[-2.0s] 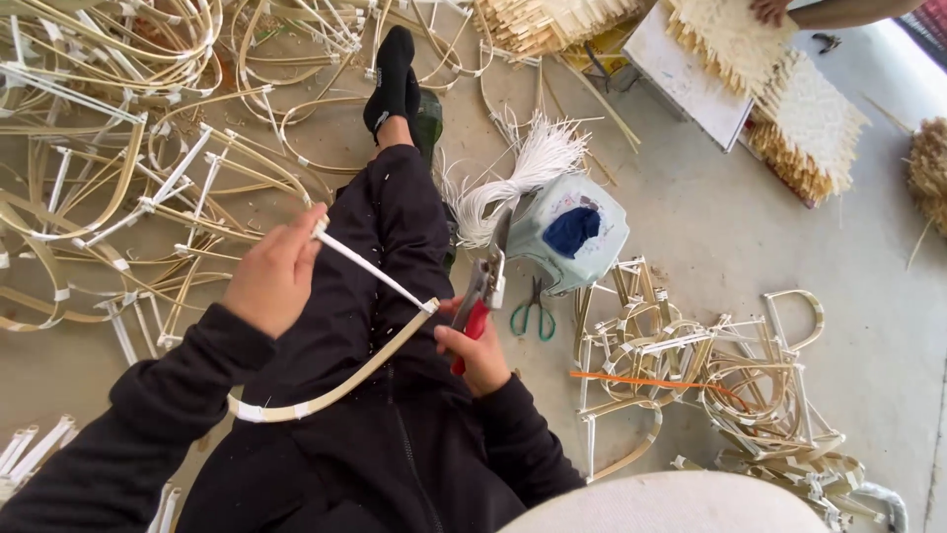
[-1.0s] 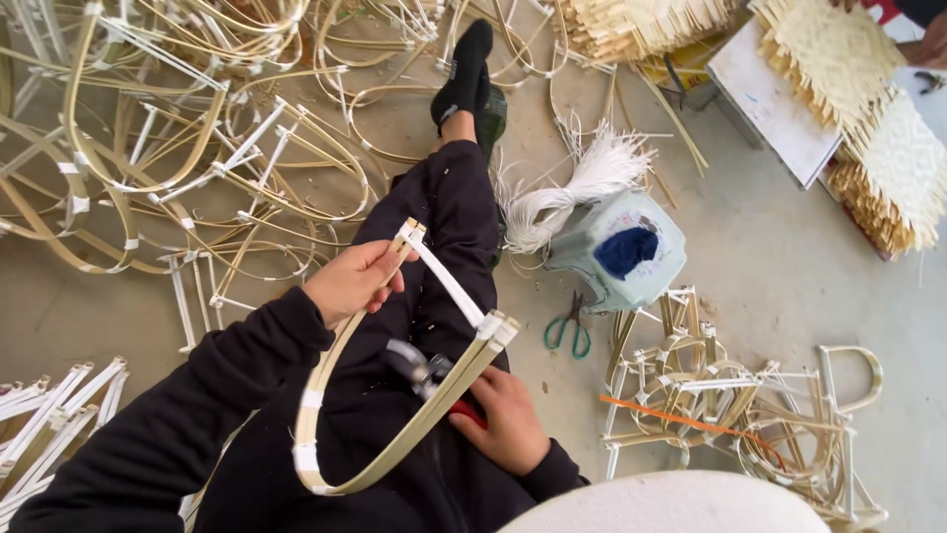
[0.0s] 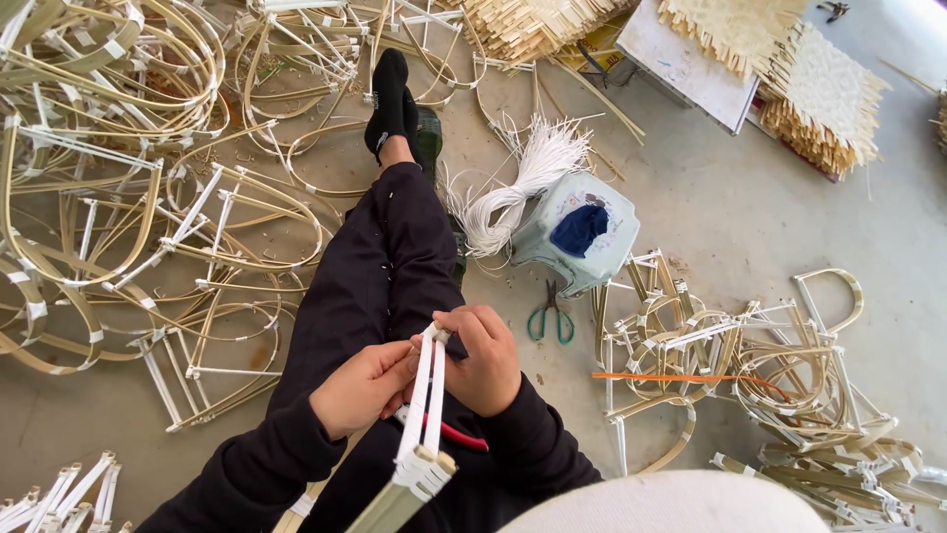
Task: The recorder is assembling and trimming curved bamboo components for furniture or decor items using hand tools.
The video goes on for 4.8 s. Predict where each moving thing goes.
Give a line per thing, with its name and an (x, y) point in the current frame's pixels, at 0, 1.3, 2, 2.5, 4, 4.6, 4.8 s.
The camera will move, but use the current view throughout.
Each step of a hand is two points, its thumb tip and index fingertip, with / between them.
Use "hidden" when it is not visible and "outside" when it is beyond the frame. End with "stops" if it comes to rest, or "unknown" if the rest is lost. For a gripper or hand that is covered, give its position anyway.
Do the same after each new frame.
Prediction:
U-shaped bamboo frame with white crossbar: (388, 444) hidden hidden (241, 219) stops
U-shaped bamboo frame with white crossbar: (654, 438) (654, 438) (627, 388) (519, 367) (379, 281) (421, 284) (414, 283)
right hand: (418, 342)/(440, 314) (539, 341)/(539, 326) (547, 382)/(553, 378) (541, 432)/(537, 386) (559, 291)/(588, 242) (549, 277)/(582, 271) (590, 274)/(567, 275)

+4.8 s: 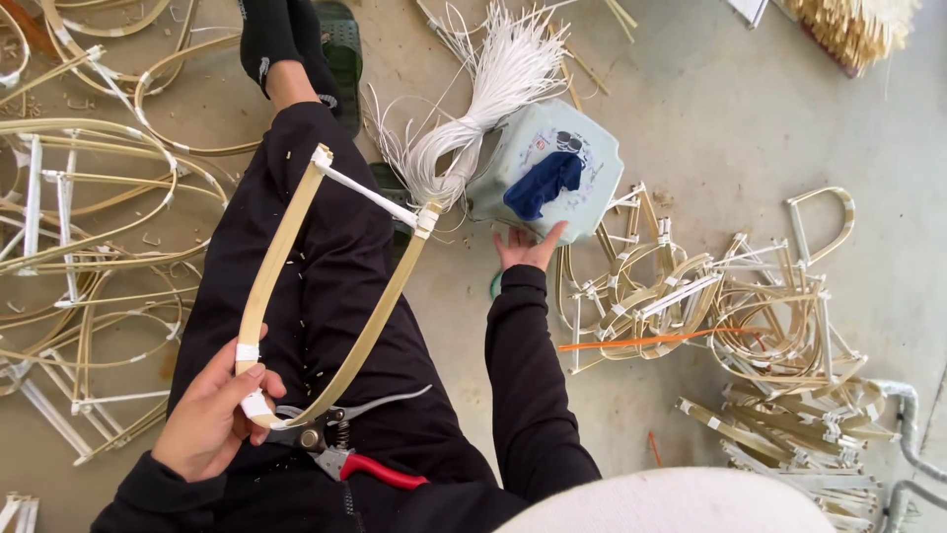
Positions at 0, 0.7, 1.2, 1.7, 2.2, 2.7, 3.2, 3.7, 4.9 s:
U-shaped bamboo frame with white crossbar: (333, 284) (407, 308) (437, 285) (467, 326) (449, 331) (492, 319) (428, 331) (477, 348) (440, 339)
pale blue plastic stool: (550, 173) (496, 303) stops
dark blue cloth: (543, 184) (543, 184) (466, 362) (460, 321) (400, 379) (423, 409) (438, 425) (401, 357) (431, 357)
left hand: (257, 369)/(267, 333) (319, 363)/(336, 335) (380, 374)/(406, 342) (382, 390)/(403, 365) (372, 395)/(396, 366) (297, 413)/(351, 370) (365, 400)/(390, 348) (374, 411)/(399, 376) (375, 398)/(395, 390)
right hand: (558, 226)/(533, 223) (465, 351)/(463, 353) (483, 328)/(478, 305) (455, 324)/(450, 296) (441, 355)/(427, 325) (445, 351)/(433, 330) (451, 370)/(452, 336) (438, 335)/(430, 323) (429, 344)/(425, 325)

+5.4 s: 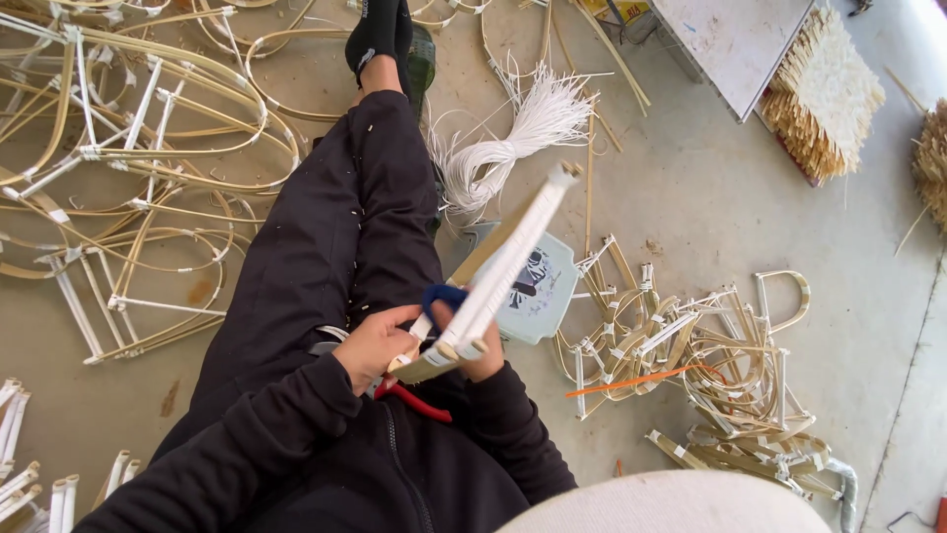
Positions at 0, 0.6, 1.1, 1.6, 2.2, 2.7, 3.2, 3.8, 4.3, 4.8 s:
red-handled pruning shears: (400, 394) (400, 394) (400, 394) (400, 394) (400, 394) (400, 394) (400, 394) (458, 387) (425, 403) (457, 339)
U-shaped bamboo frame with white crossbar: (481, 289) (474, 381) (426, 334) (418, 288) (421, 299) (414, 308) (248, 419) (365, 462) (380, 464) (303, 390)
dark blue cloth: (442, 302) (445, 318) (504, 300) (535, 276) stops
left hand: (417, 344)/(433, 316) (412, 341)/(432, 314) (407, 336)/(428, 320) (360, 317)/(371, 338) (342, 230)/(345, 206) (338, 222)/(350, 197) (296, 245)/(325, 249) (384, 343)/(405, 346) (382, 359)/(399, 363) (314, 266)/(334, 247)
right hand: (442, 308)/(444, 303) (437, 308)/(441, 298) (487, 292)/(491, 286) (491, 283)/(475, 291) (482, 321)/(466, 329) (441, 395)/(448, 378) (407, 400)/(427, 318) (471, 448)/(454, 393) (442, 454)/(432, 383) (430, 382)/(428, 354)

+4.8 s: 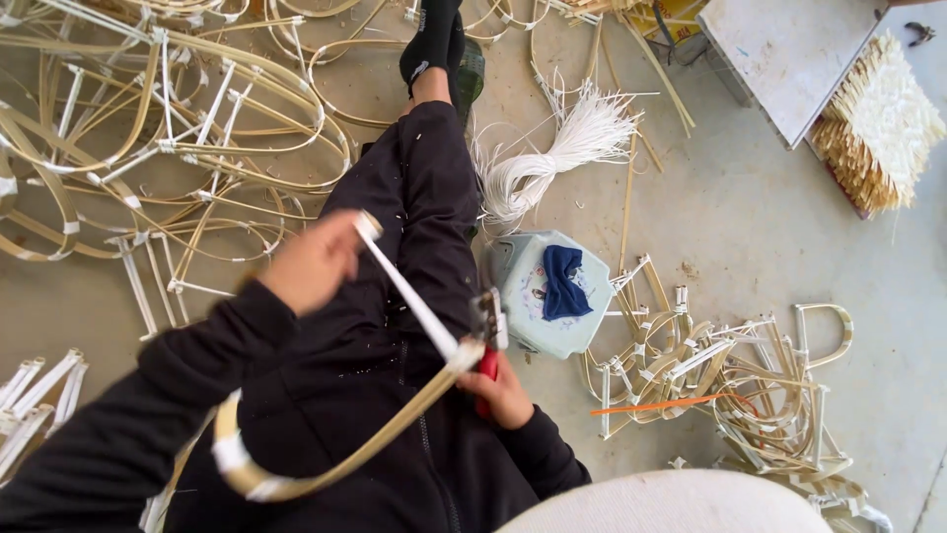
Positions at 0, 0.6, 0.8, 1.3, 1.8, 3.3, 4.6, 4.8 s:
red-handled pruning shears: (490, 333) (503, 294) (511, 325) (492, 379) (518, 370) (462, 352) (411, 349) (411, 349)
U-shaped bamboo frame with white crossbar: (340, 370) (359, 433) (357, 424) (371, 441) (392, 445) (335, 440) hidden hidden
U-shaped bamboo frame with white crossbar: (692, 369) (692, 369) (692, 369) (692, 369) (692, 369) (692, 369) (679, 339) (653, 354)
left hand: (359, 254)/(378, 237) (434, 335)/(451, 304) (414, 315)/(422, 326) (413, 331)/(435, 319) (417, 337)/(434, 336) (398, 334)/(419, 334) (347, 292)/(351, 259) (355, 291)/(359, 261)
right hand: (460, 375)/(459, 348) (452, 351)/(455, 312) (485, 387)/(479, 328) (491, 442)/(482, 382) (493, 429)/(496, 387) (449, 398)/(451, 371) (645, 341)/(680, 342) (602, 346)/(610, 348)

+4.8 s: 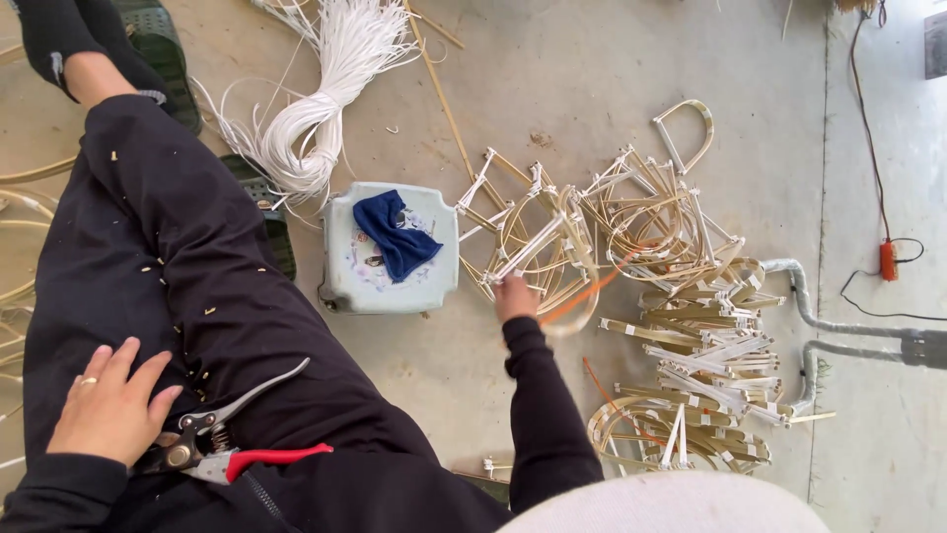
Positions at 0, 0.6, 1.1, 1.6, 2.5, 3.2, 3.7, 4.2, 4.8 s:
red-handled pruning shears: (219, 444) (219, 444) (219, 444) (219, 444) (219, 444) (359, 441) (354, 460) (335, 485) (340, 400)
U-shaped bamboo frame with white crossbar: (547, 269) (334, 448) (242, 474) outside outside outside outside outside outside
left hand: (172, 390)/(158, 353) (283, 378)/(282, 334) (209, 389)/(220, 371) (123, 388)/(122, 353) (5, 371)/(1, 340) (182, 509)/(196, 442) (201, 510)/(213, 461) (216, 510)/(237, 471) (166, 464)/(185, 419)
right hand: (500, 282)/(508, 280) outside (379, 527)/(375, 513) (363, 498)/(341, 468) (282, 486)/(255, 394) (391, 498)/(366, 473) (399, 532)/(360, 442) outside/(327, 463) (359, 456)/(347, 421)

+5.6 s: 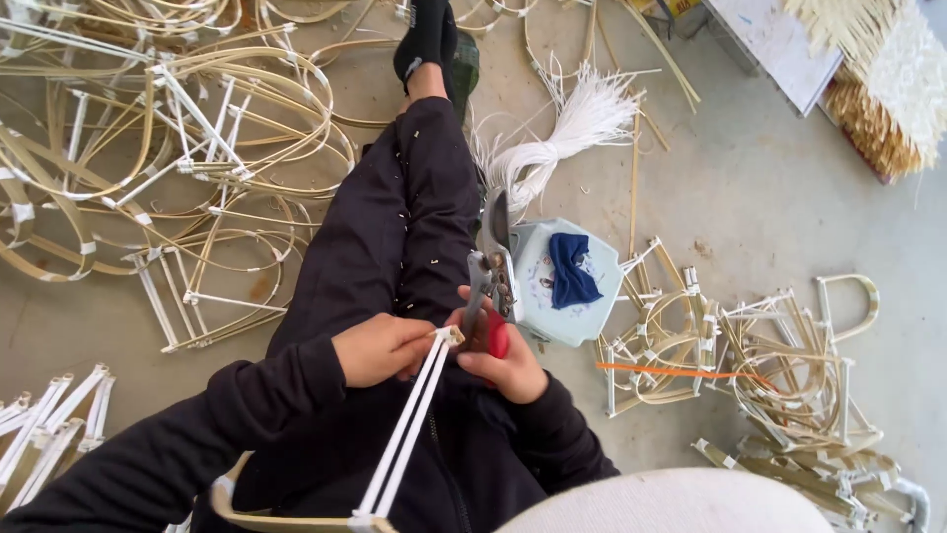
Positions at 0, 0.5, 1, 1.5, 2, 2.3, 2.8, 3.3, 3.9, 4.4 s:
red-handled pruning shears: (491, 289) (482, 378) (437, 369) stops
U-shaped bamboo frame with white crossbar: (355, 452) (330, 445) (397, 330) (395, 338) (510, 250) (510, 247) (513, 282) (501, 248) (515, 288) (543, 308)
dark blue cloth: (571, 271) (571, 271) (571, 271) (560, 273) (487, 312) (502, 293) (549, 257) (482, 325) (520, 340) (492, 293)
left hand: (430, 347)/(427, 352) (417, 321)/(412, 351) (393, 221)/(401, 228) (345, 358)/(313, 319) (437, 318)/(449, 300) (451, 335)/(468, 319) (440, 349)/(462, 329) (414, 298)/(418, 269) (445, 341)/(473, 316) (444, 346)/(459, 340)
right hand: (465, 363)/(465, 300) (485, 446)/(480, 357) (451, 393)/(455, 337) (552, 278)/(566, 257) (496, 312)/(492, 290) (508, 303)/(504, 278) (524, 291)/(517, 265) (474, 339)/(475, 302) (525, 311)/(516, 292) (511, 307)/(510, 279)

